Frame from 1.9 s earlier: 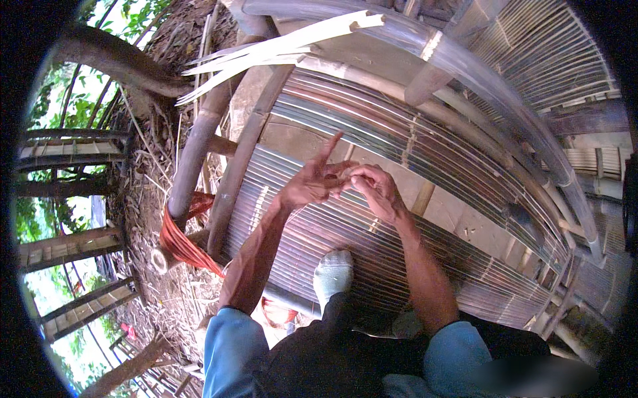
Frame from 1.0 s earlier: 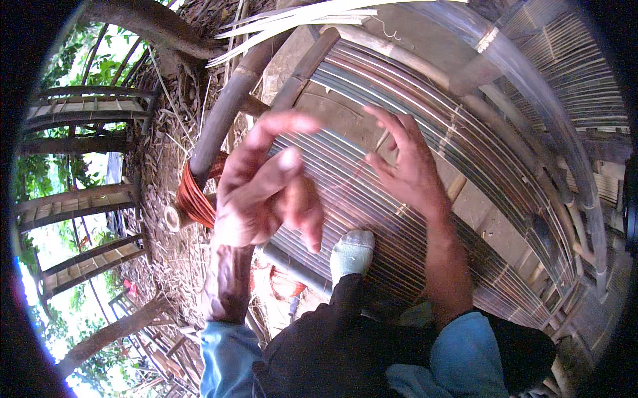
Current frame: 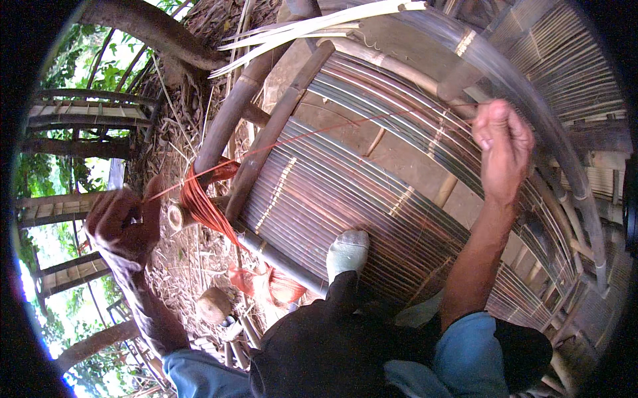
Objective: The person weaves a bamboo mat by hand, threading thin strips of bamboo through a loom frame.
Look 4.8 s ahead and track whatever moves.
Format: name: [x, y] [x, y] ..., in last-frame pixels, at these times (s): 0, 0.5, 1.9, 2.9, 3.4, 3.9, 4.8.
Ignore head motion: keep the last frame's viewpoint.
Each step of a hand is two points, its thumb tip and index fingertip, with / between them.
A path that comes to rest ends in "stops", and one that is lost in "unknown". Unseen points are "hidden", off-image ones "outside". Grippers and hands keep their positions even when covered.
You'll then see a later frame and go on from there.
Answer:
thin orange twine: [304, 134] [239, 252] [313, 201] [272, 203] [253, 205] [327, 153] [311, 147]
long green bamboo slat: [429, 156] [429, 156] [429, 156] [427, 167] [420, 184] [403, 187] [407, 182]
left hand: [145, 192]/[127, 212] [173, 250]/[165, 222] [256, 199]/[267, 228] [244, 167]/[250, 179] [240, 159]/[233, 152] [323, 150]/[319, 131] [350, 149]/[353, 161]
right hand: [492, 101]/[476, 124] [290, 268]/[278, 260] [320, 198]/[336, 197] [419, 164]/[419, 160] [414, 185]/[414, 181] [389, 163]/[394, 162] [410, 185]/[420, 187]

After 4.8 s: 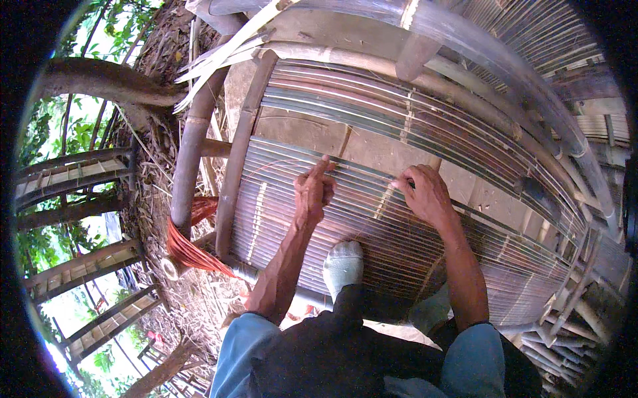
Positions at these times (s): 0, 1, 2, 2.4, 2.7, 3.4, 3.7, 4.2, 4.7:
thin orange twine: [284, 166] [288, 160] [355, 189] [350, 184] [269, 183] [286, 158] [316, 176] [279, 205] [275, 224]
left hand: [325, 158]/[332, 169] [341, 166]/[338, 152] [319, 164]/[309, 152] [306, 182]/[303, 180] [145, 202]/[149, 193] [338, 139]/[338, 132] [340, 167]/[347, 133] [211, 268]/[210, 268] [215, 271]/[208, 265]
right hand: [396, 182]/[407, 181] [427, 159]/[429, 159] [427, 190]/[437, 188] [412, 177]/[420, 169] [377, 164]/[383, 158] [358, 152]/[361, 154] [355, 158]/[351, 161] [365, 145]/[363, 143] [354, 168]/[361, 165]

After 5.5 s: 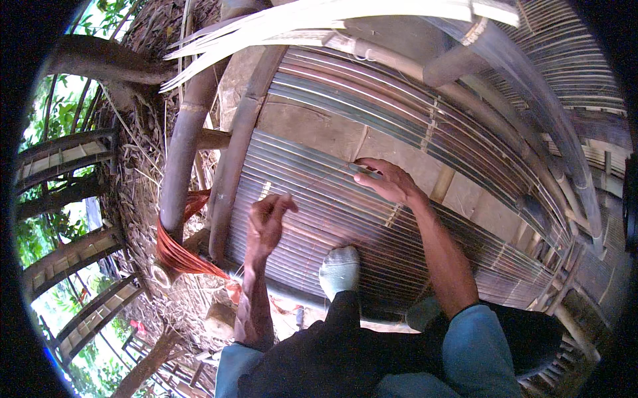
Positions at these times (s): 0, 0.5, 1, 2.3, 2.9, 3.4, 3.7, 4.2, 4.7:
thin orange twine: [314, 224] [268, 214] [328, 236] [417, 213] stops
thin orange twine: hidden hidden hidden [459, 246] [466, 249] [421, 232] [411, 218] [399, 255] [453, 189]
left hand: [286, 194]/[292, 207] [209, 204]/[224, 232] [218, 215]/[227, 232] [455, 263]/[440, 256] outside unknown
right hand: [357, 178]/[362, 163] [311, 201]/[326, 194] [375, 201]/[374, 187] [475, 229]/[476, 216] [474, 226]/[473, 223] [474, 223]/[471, 220] [474, 224]/[470, 222] [471, 222]/[468, 219] [457, 206]/[458, 191]

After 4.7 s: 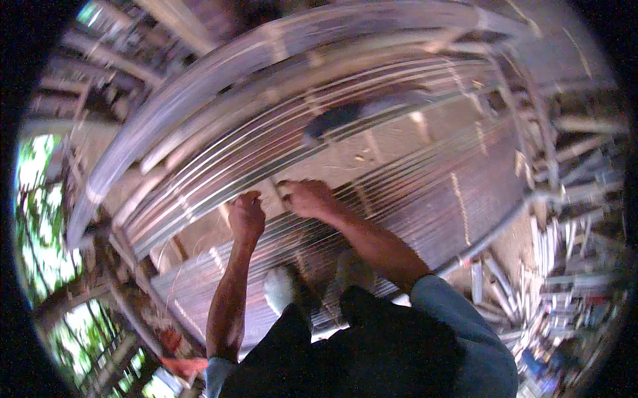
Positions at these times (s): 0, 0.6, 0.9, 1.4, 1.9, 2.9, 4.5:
thin orange twine: [264, 197] [273, 195] [284, 223] [289, 230] [294, 230] [263, 268] [283, 241]
left hand: [260, 199]/[263, 189] [249, 199]/[256, 185] [282, 221]/[264, 177] [246, 234]/[214, 194] [263, 236]/[232, 206] [257, 284]/[254, 279] [266, 272]/[270, 277]
right hand: [284, 202]/[280, 187] [291, 193]/[292, 194] [290, 212]/[289, 209] [321, 194]/[320, 193] [335, 205]/[330, 203] [311, 210]/[310, 208] [292, 198]/[292, 186]

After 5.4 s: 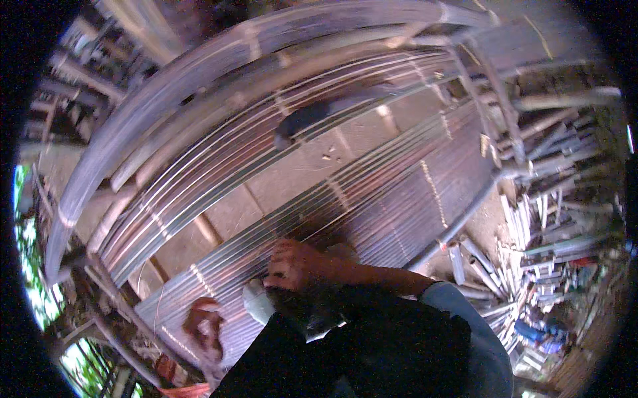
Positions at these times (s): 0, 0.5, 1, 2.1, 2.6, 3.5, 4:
thin orange twine: hidden hidden hidden [348, 194] [361, 195] [354, 184] [358, 180]
left hand: [192, 297]/[189, 295] [148, 129]/[130, 113] [155, 118]/[126, 109] [339, 192]/[332, 200] [345, 198]/[338, 205] [278, 208]/[275, 206] [336, 177]/[337, 172]
right hand: [268, 285]/[278, 275] [314, 248]/[317, 242] [370, 233]/[372, 229] [348, 197]/[355, 188] [358, 188]/[359, 179] [366, 190]/[365, 187] [366, 192]/[361, 193]

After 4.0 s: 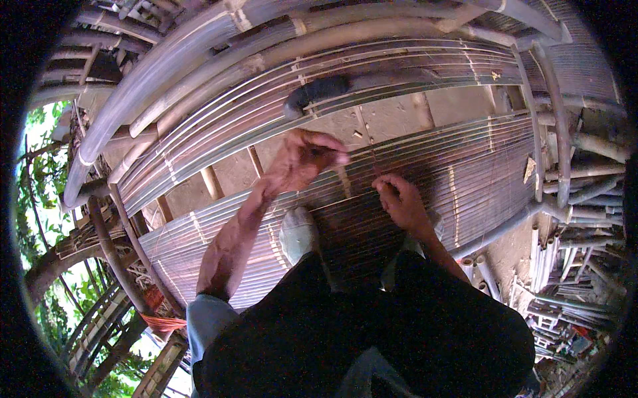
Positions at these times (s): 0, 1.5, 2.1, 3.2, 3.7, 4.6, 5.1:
thin orange twine: [371, 169] [327, 194] [309, 233] [299, 205] [354, 141] [358, 136] [311, 203]
left hand: [342, 161]/[345, 155] [267, 218]/[280, 244] [188, 286]/[204, 295] [147, 278]/[149, 263] [340, 136]/[343, 135] [321, 163]/[314, 142] [223, 336]/[227, 344]
right hand: [381, 184]/[376, 183] [352, 205]/[358, 198] [372, 216]/[377, 206] [392, 113]/[387, 108] [368, 131]/[365, 128] [405, 116]/[402, 115] [402, 108]/[401, 102]

